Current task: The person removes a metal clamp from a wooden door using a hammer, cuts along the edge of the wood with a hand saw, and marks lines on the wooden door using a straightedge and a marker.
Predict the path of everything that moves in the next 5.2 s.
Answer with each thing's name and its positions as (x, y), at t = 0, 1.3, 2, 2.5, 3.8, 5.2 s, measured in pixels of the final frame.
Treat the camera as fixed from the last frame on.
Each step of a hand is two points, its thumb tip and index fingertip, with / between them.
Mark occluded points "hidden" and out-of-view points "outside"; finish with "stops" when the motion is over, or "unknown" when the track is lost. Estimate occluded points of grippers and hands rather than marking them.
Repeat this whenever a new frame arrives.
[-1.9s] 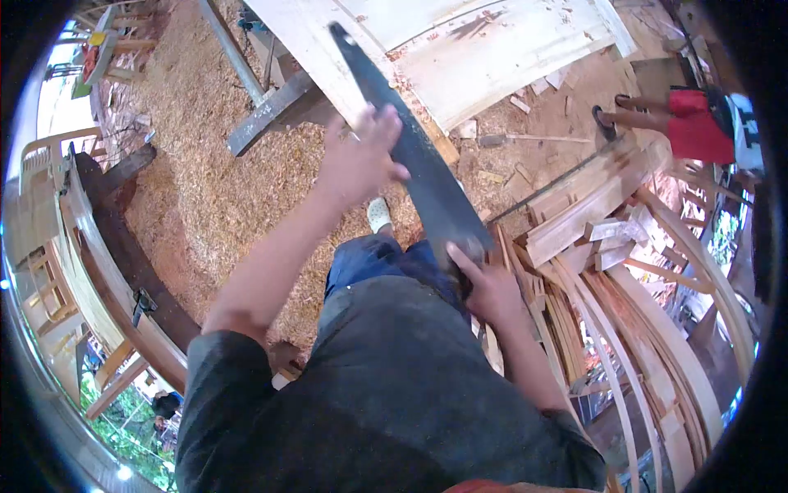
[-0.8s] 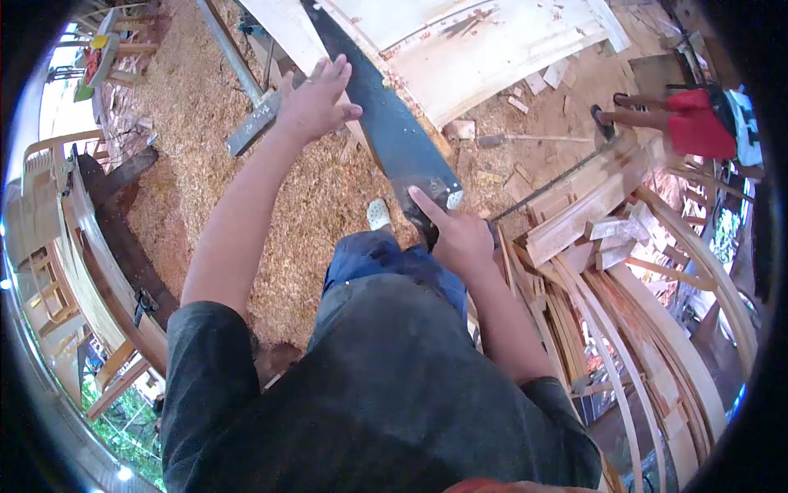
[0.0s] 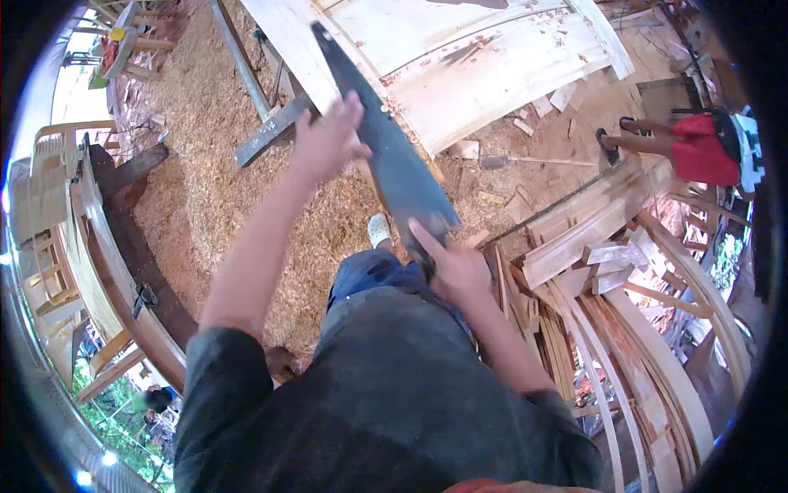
hand saw: (392, 160) (559, 86) (498, 44) (275, 105) (113, 91) (107, 6)
left hand: (365, 149)/(355, 103) (442, 159)/(405, 116) (215, 177)/(225, 172) (238, 147)/(246, 148) (134, 136)/(146, 129) (105, 84)/(108, 89)
right hand: (432, 263)/(415, 223) (569, 194)/(591, 133) (532, 208)/(547, 138) (292, 233)/(303, 146) (116, 149)/(113, 108) (104, 13)/(111, 8)

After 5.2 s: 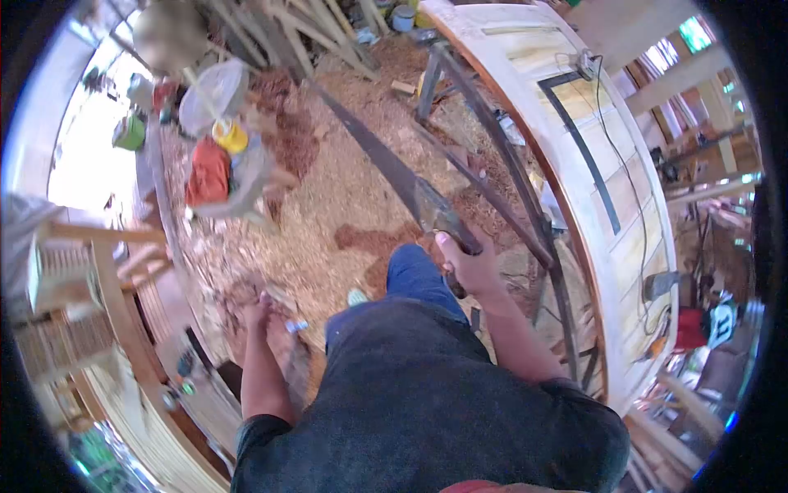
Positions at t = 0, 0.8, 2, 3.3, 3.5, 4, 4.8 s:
hand saw: (400, 179) outside (467, 8) (431, 2) (433, 5) outside (439, 3)
left hand: (265, 292)/(269, 299) (266, 88)/(262, 94) outside (504, 21)/(511, 28) (505, 22)/(513, 29) (505, 21)/(518, 30) (504, 18)/(518, 25)
right hand: (440, 237)/(442, 223) (499, 11)/(512, 17) outside outside outside outside outside

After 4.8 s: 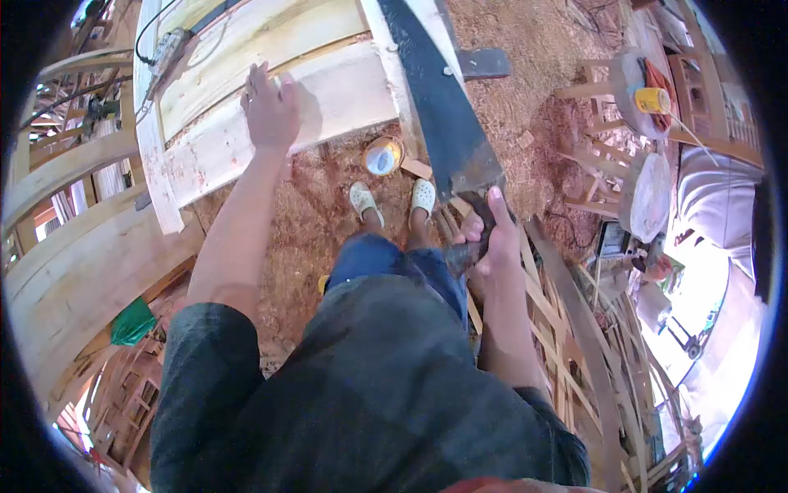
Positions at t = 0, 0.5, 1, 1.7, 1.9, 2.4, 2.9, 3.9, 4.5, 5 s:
hand saw: (443, 117) (442, 121) (456, 138) (618, 168) (597, 118) (164, 194) (180, 264) (161, 227) (174, 252) (176, 259)
left hand: (289, 85)/(265, 70) (289, 83)/(267, 62) (286, 83)/(265, 62) (500, 164)/(516, 122) (312, 177)/(314, 160) (154, 223)/(143, 224) (171, 261)/(158, 238) (162, 225)/(154, 192) (171, 258)/(166, 225) (174, 258)/(166, 224)
right hand: (497, 190)/(477, 206) (500, 210)/(481, 226) (514, 239)/(488, 247) (598, 264)/(583, 265) (555, 264)/(584, 223) (221, 288)/(194, 260) (239, 329)/(211, 308) (191, 300)/(177, 275) (203, 324)/(190, 303) (202, 323)/(184, 302)

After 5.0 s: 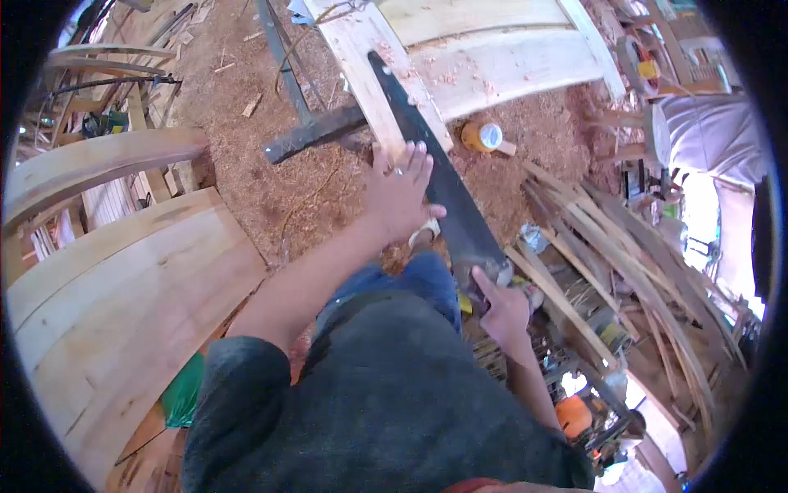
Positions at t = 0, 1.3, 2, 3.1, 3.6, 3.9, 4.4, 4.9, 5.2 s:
hand saw: (446, 191) (437, 175) (420, 142) (507, 205) (613, 256) (641, 221) (639, 218) (706, 194) (688, 163)
left hand: (434, 193)/(419, 142) (418, 184)/(417, 135) (402, 133)/(396, 90) (381, 69)/(375, 61) (458, 80)/(442, 73) (520, 73)/(499, 45) (572, 80)/(565, 53) (653, 74)/(652, 71) (653, 78)/(650, 75)
right hand: (483, 286)/(473, 252) (472, 279)/(463, 244) (463, 255)/(450, 217) (521, 345)/(524, 314) (573, 316)/(601, 295) (620, 282)/(639, 261) (640, 246)/(643, 241) (692, 204)/(696, 207) (676, 172)/(679, 176)

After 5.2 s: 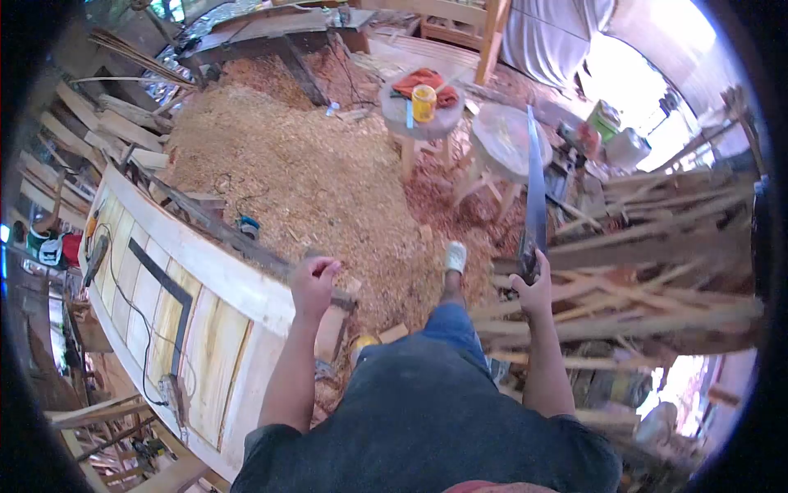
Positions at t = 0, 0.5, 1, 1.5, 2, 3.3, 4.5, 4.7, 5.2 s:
hand saw: (536, 203) (515, 123) (501, 108) hidden hidden hidden hidden hidden hidden
red marker: hidden hidden hidden hidden hidden outside outside outside (127, 459)
left hand: (335, 264)/(332, 262) (417, 213)/(410, 224) (400, 232)/(396, 243) (298, 429)/(297, 428) unknown
right hand: (513, 278)/(533, 252) (507, 158)/(520, 145) (501, 79)/(499, 83) (281, 117)/(266, 123) (321, 475)/(317, 468) outside outside outside (125, 461)/(127, 457)

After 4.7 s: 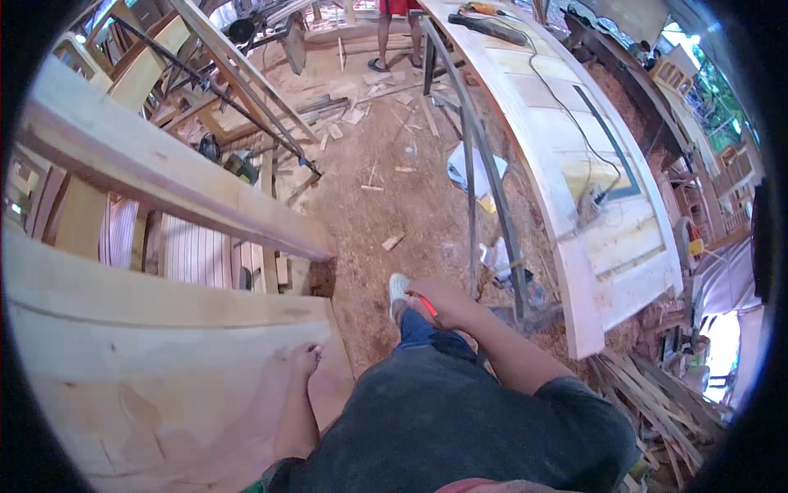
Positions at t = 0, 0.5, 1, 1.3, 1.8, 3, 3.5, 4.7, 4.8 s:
red marker: (426, 304) (391, 125) hidden hidden hidden (378, 404) hidden (670, 301) (670, 294)
long wooden straightedge: (236, 79) (236, 79) (236, 79) (210, 74) (231, 71) (587, 224) (614, 259) (604, 285) (597, 287)
left hand: (319, 347)/(321, 349) (307, 179)/(304, 192) (243, 64)/(248, 70) (217, 46)/(215, 53) (233, 24)/(237, 29) (630, 244)/(607, 241) (656, 314)/(656, 290) (631, 321)/(637, 298) (630, 321)/(637, 299)
right hand: (413, 306)/(411, 298) (375, 121)/(379, 124) (407, 158)/(412, 165) (415, 133)/(415, 143) (398, 124)/(398, 130) (389, 395)/(385, 393) (433, 457)/(423, 456) (671, 295)/(671, 297) (670, 289)/(671, 291)

